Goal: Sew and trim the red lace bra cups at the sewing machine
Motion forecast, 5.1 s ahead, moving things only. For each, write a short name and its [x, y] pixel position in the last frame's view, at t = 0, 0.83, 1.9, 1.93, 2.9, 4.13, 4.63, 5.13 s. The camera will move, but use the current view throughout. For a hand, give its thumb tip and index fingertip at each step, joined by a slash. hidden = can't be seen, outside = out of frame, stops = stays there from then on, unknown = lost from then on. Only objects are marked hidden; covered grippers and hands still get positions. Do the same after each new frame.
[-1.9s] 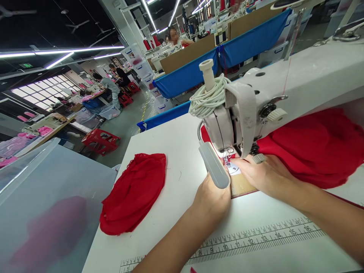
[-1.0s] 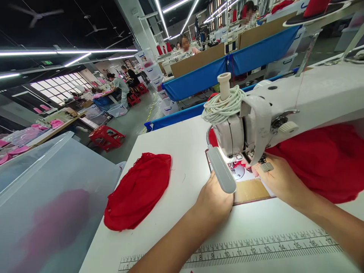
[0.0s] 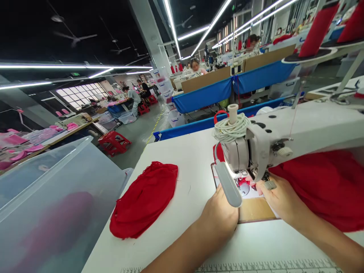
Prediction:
red lace bra cup: [220, 154] [217, 167] [210, 249] [212, 245] [221, 226] hidden [211, 235] [220, 232]
left hand: [237, 203]/[244, 191] [223, 206]/[229, 195] [208, 229]/[205, 230] [211, 223]/[208, 226] [239, 223]/[234, 215] unknown
right hand: [260, 183]/[265, 192] [248, 191]/[243, 194] [254, 247]/[242, 242] [255, 249]/[242, 243] [248, 225]/[236, 213] unknown

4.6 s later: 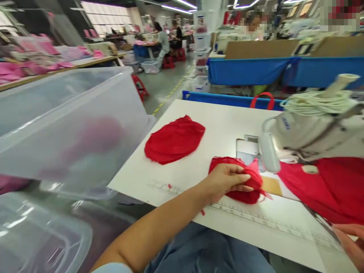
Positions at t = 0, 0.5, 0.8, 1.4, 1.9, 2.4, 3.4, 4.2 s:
red lace bra cup: [239, 180] [247, 181] [247, 182] [245, 180] [245, 180] [247, 182] [254, 214] [248, 201]
left hand: [260, 177]/[252, 178] [265, 178]/[254, 179] [269, 182]/[256, 182] [266, 181]/[251, 178] [256, 167]/[251, 172] [256, 168]/[251, 176] [267, 168]/[252, 170] [272, 163]/[261, 164]

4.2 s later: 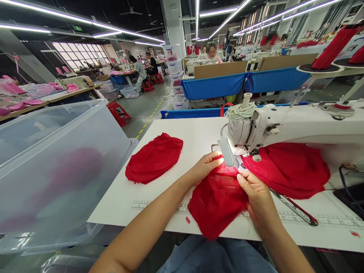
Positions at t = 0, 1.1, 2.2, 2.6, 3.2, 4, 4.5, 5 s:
red lace bra cup: [218, 197] [216, 199] [214, 190] [211, 185] [212, 236] [210, 195] [206, 177] [207, 183]
red and black thread snips: [296, 208] [296, 208] [296, 208] [296, 208] [296, 208] [296, 208] [292, 207] [268, 211]
left hand: [227, 160]/[223, 163] [225, 162]/[223, 169] [224, 192]/[221, 191] [197, 211]/[204, 216] [220, 216]/[228, 231] [217, 167]/[220, 168] [234, 205]/[234, 208] [229, 192]/[231, 198]
right hand: [236, 175]/[232, 168] [234, 174]/[231, 172] [248, 189]/[248, 184] [253, 199]/[254, 206] [271, 248]/[262, 215] [261, 233]/[251, 233] [294, 209]/[296, 207] [255, 215]/[254, 206]

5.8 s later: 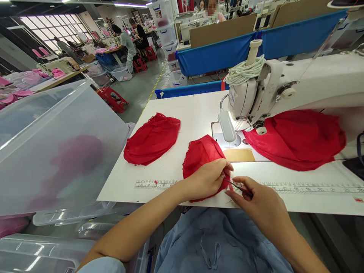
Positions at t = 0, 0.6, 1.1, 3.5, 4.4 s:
red lace bra cup: [204, 161] [205, 160] [206, 160] [207, 173] [206, 161]
red and black thread snips: [245, 190] [248, 182] [252, 180] hidden [302, 187]
left hand: [221, 177]/[233, 175] [229, 179]/[235, 185] [235, 183]/[234, 184] unknown
right hand: [230, 188]/[233, 185] [236, 183]/[243, 194] [235, 182]/[241, 191] unknown

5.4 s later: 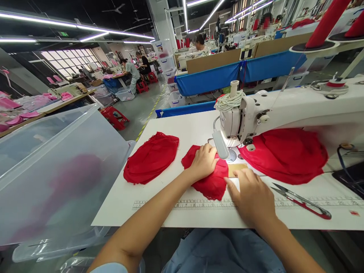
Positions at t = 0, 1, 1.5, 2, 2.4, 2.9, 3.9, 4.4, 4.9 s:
red lace bra cup: [208, 174] [209, 176] [208, 179] [211, 183] [211, 185] [206, 187] [207, 184] [207, 185] [204, 182]
left hand: [215, 158]/[215, 158] [220, 162]/[219, 161] [219, 161]/[221, 161] stops
right hand: [229, 179]/[233, 177] [237, 170]/[233, 168] [230, 163]/[229, 168] [231, 169]/[228, 171] [231, 170]/[227, 170] [234, 170]/[230, 175] [232, 165]/[226, 166] [232, 169]/[226, 169] [235, 170]/[226, 171]

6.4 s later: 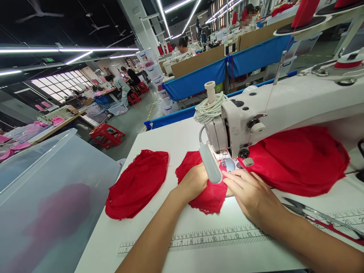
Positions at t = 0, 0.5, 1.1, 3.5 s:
right hand: [241, 189]/[223, 184] [238, 187]/[225, 186] [238, 188]/[223, 184] [231, 193]/[230, 203]

